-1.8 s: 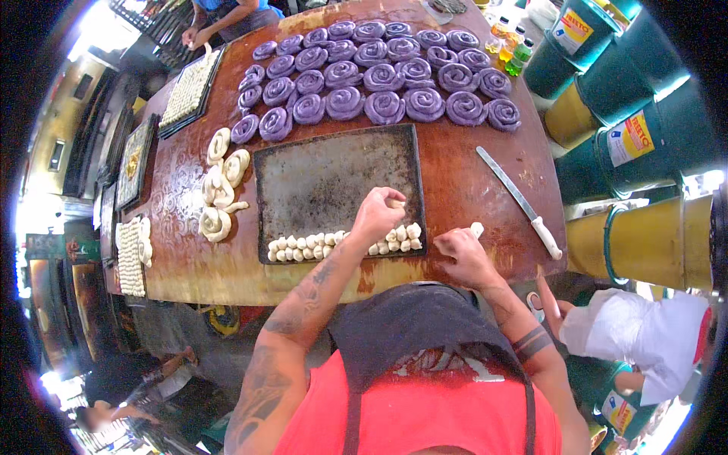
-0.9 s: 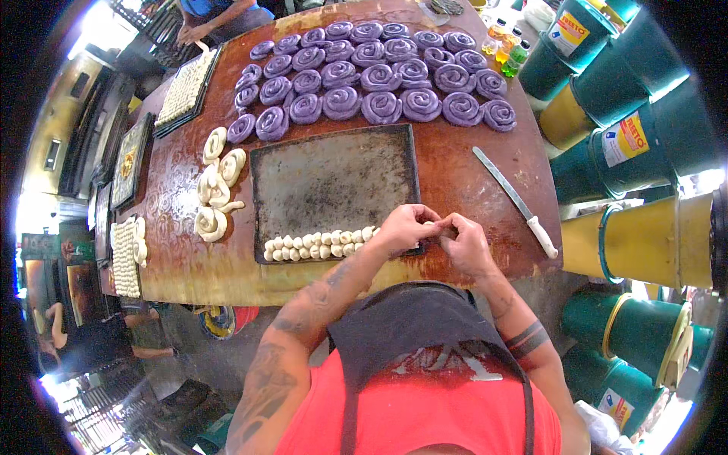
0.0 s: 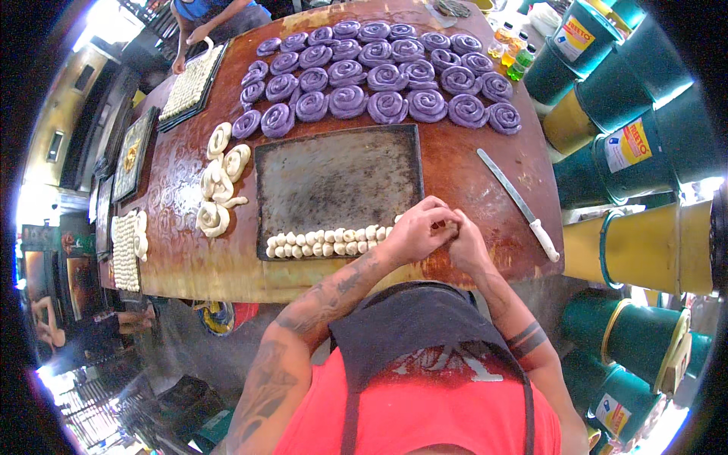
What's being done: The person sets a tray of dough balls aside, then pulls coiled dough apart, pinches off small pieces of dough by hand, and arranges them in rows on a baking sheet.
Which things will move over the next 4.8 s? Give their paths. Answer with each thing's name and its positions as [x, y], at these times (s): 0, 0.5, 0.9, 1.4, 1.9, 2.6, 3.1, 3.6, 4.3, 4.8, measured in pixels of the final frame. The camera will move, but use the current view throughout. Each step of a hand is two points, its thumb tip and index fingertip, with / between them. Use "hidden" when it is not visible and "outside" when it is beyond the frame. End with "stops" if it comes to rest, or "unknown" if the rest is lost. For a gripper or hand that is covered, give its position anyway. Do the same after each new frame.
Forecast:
short strip of white dough: [453, 226] [453, 237] [445, 238] [454, 213] [441, 214] [463, 220] [438, 214] [468, 217] [350, 210] hidden
left hand: [454, 228]/[452, 218] [391, 211]/[392, 204] [396, 225]/[387, 212] [425, 216]/[424, 206] [434, 216]/[432, 206] [386, 223]/[383, 208] [435, 214]/[430, 207] [368, 220]/[367, 213] [350, 212]/[350, 205] [234, 202]/[217, 202]
right hand: [446, 225]/[444, 221] [444, 242]/[446, 228] [449, 240]/[448, 235] [445, 222]/[449, 215] [440, 219]/[443, 211] [451, 221]/[454, 220] [438, 220]/[440, 214] [459, 211]/[463, 217] [455, 223]/[463, 199] [474, 226]/[474, 220]

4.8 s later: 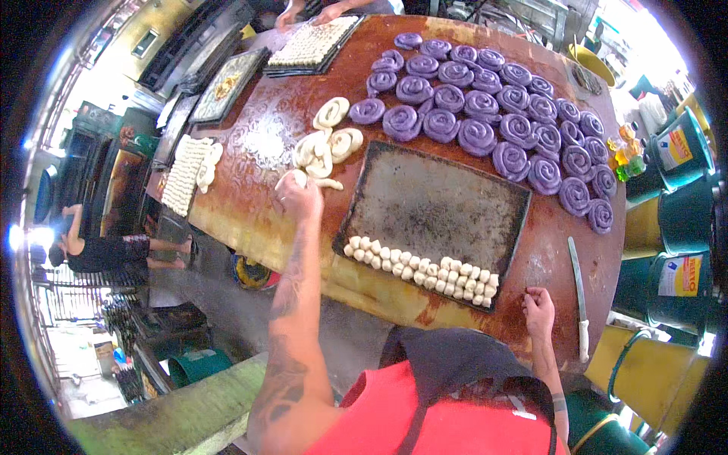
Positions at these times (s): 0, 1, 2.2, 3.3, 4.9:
coiled white dough rope: [293, 181] [493, 235] [559, 321] [585, 302] [562, 273]
left hand: [315, 180]/[297, 173] [464, 229]/[499, 191] [534, 322]/[552, 310] [525, 282]/[525, 272] [513, 288]/[519, 275]
right hand: [528, 296]/[530, 291] [489, 232]/[488, 219] [600, 302]/[591, 299] [625, 345]/[617, 343] [520, 290]/[523, 290]

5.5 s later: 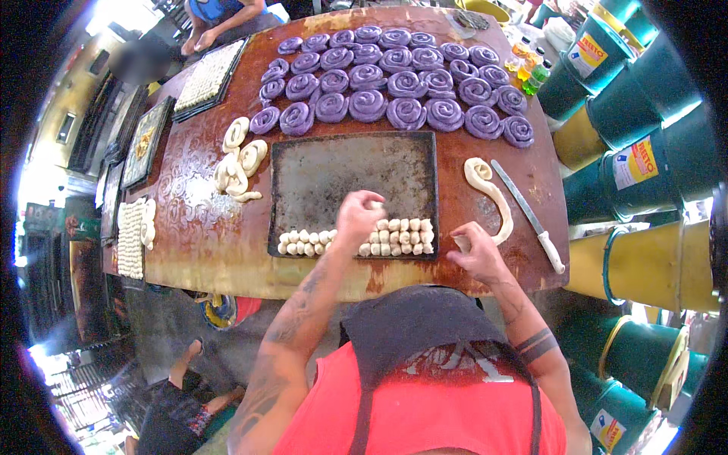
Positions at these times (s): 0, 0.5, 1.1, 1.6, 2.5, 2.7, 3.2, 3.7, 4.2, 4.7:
coiled white dough rope: [493, 193] [490, 190] [491, 191] [489, 189] [491, 193] [490, 191] [486, 189] [485, 189] [481, 188] [474, 187]
left hand: [380, 212]/[380, 204] [401, 214]/[401, 200] [437, 229]/[434, 221] [343, 229]/[339, 218] [368, 216]/[369, 208] [327, 222]/[326, 211] [466, 236]/[471, 225] [403, 225]/[403, 218] [338, 220]/[333, 209] [451, 226]/[448, 217]
right hand: [452, 249]/[457, 236] [470, 226]/[476, 231] [454, 246]/[456, 237] [482, 221]/[481, 223] [449, 256]/[451, 244] [465, 246]/[466, 238] [458, 230]/[461, 231] [457, 251]/[456, 244] [480, 218]/[484, 221] [454, 232]/[457, 216]

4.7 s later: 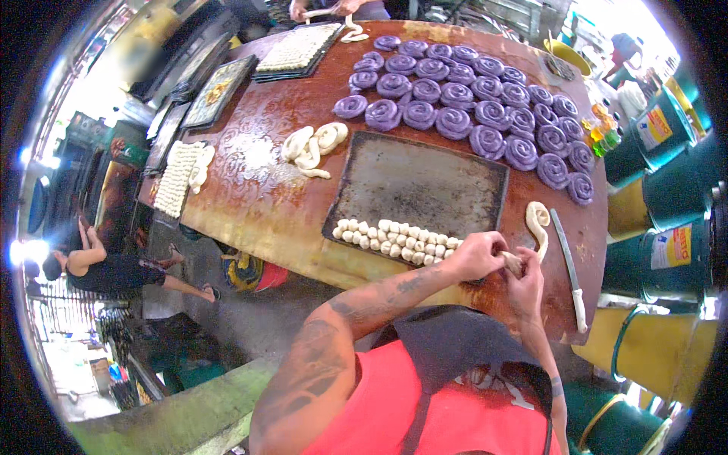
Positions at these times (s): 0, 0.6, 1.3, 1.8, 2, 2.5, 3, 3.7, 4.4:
left hand: [508, 261]/[507, 252] [375, 217]/[374, 205] [504, 260]/[501, 255] [370, 209]/[368, 199] [377, 219]/[373, 205] [507, 263]/[509, 254] [370, 204]/[371, 197] [511, 264]/[513, 251] [349, 207]/[348, 201]
right hand: [508, 268]/[515, 254] [511, 277]/[510, 272] [506, 269]/[510, 260] [507, 286]/[511, 277] [542, 264]/[542, 264] [509, 265]/[510, 259] [501, 290]/[502, 282] [499, 264]/[503, 254] [521, 274]/[519, 268]

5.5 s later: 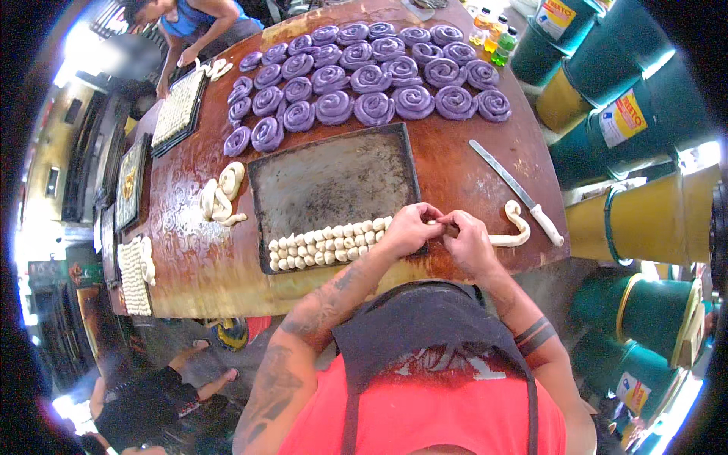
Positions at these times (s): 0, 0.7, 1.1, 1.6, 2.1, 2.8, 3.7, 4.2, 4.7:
coiled white dough rope: [514, 233] [513, 237] [515, 235] [512, 220] [519, 233] [514, 215] [504, 225] [508, 214] [504, 218]
left hand: [443, 224]/[438, 218] [417, 212]/[414, 206] [407, 202]/[409, 193] [413, 195]/[408, 185] [446, 227]/[441, 222] [406, 205]/[400, 198] [414, 234]/[410, 229] [384, 216]/[381, 202] [441, 217]/[439, 206]
right hand: [446, 231]/[447, 222] [435, 239]/[441, 230] [446, 243]/[447, 231] [477, 220]/[481, 222] [451, 230]/[454, 222] [485, 218]/[481, 221] [434, 248]/[436, 239] [467, 202]/[464, 207] [434, 219]/[434, 208]

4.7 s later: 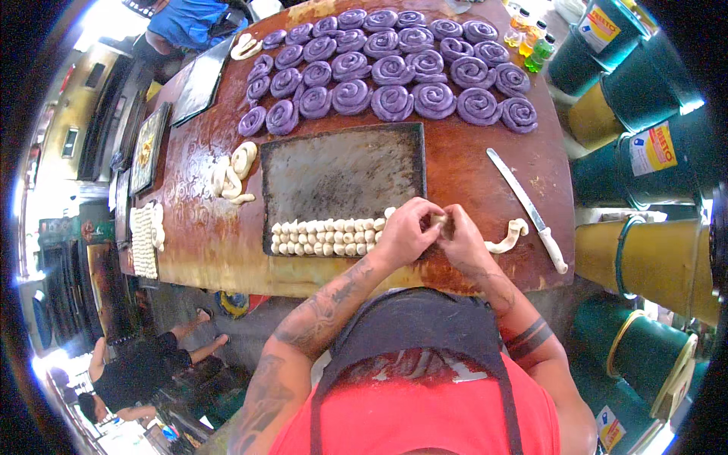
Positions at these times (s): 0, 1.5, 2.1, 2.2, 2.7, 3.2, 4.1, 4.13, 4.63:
coiled white dough rope: [508, 239] [503, 237] [510, 231] [509, 231] [502, 232] [507, 230] [495, 232] stops
left hand: [444, 227]/[444, 216] [439, 226]/[435, 222] [377, 216]/[372, 200] [402, 213]/[400, 196] [436, 225]/[433, 221] [360, 218]/[358, 207] [406, 222]/[402, 216] [394, 218]/[391, 211] [378, 210]/[374, 195]
right hand: [437, 227]/[440, 215] [439, 237]/[440, 227] [454, 219]/[459, 220] [451, 221]/[458, 223] [439, 231]/[440, 223] [455, 217]/[455, 217] [435, 242]/[438, 233] [437, 242]/[440, 232] [448, 218]/[454, 220]

